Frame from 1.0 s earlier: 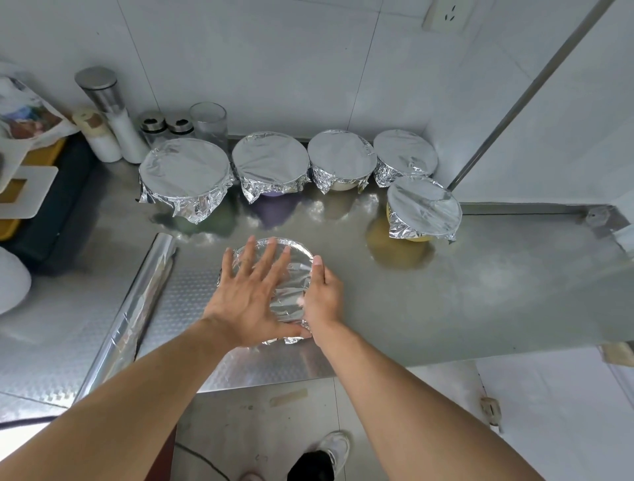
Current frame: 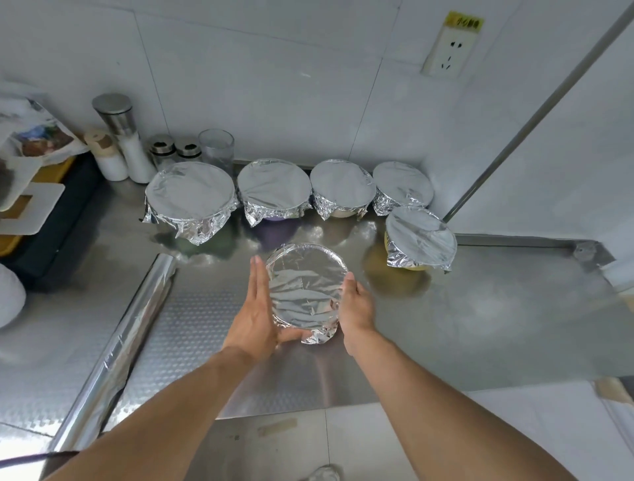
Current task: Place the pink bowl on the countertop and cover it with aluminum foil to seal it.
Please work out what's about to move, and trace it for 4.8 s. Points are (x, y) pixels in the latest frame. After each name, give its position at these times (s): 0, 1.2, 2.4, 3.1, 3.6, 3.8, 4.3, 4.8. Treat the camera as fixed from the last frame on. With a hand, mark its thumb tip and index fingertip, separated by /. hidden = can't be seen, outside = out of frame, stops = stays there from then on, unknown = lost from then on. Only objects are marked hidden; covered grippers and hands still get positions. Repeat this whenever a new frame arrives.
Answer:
foil-covered pink bowl: (306, 289) (326, 269) (330, 262) (296, 310) (296, 299) (295, 294) (288, 277) (321, 261)
left hand: (312, 333)/(257, 257) (357, 299)/(311, 231) (354, 296)/(303, 230) (317, 292)/(292, 232) (317, 285)/(292, 235) (310, 275)/(279, 234) (289, 283)/(241, 250) (342, 299)/(277, 234)
right hand: (352, 275)/(338, 279) (323, 234)/(318, 218) (363, 254)/(364, 243) (300, 248)/(299, 264) (331, 290)/(340, 274) (316, 300)/(337, 287) (330, 260)/(334, 245) (363, 248)/(361, 243)

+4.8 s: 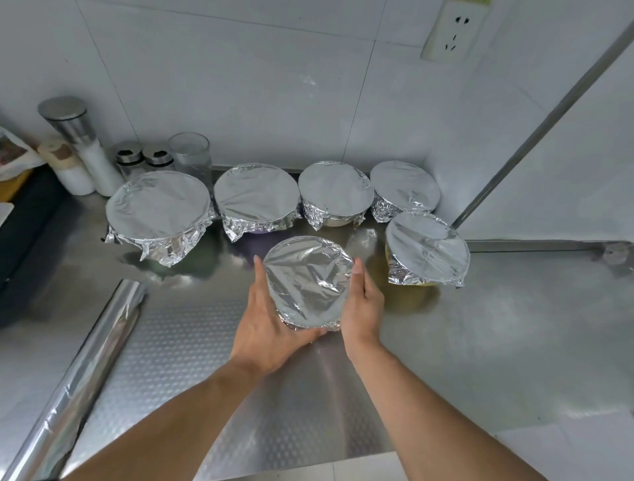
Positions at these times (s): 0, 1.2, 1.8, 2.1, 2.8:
foil-covered pink bowl: (309, 283) (348, 258) stops
aluminum foil roll: (79, 377) (79, 377) (40, 416) (79, 412) (101, 349)
left hand: (332, 332)/(254, 254) (276, 294)/(247, 254) (93, 369)/(89, 359) (144, 348)/(128, 355) (152, 300)/(129, 320)
right hand: (358, 266)/(357, 259) (385, 279)/(361, 290) (253, 342)/(254, 328) (247, 349)/(248, 335) (285, 350)/(287, 334)

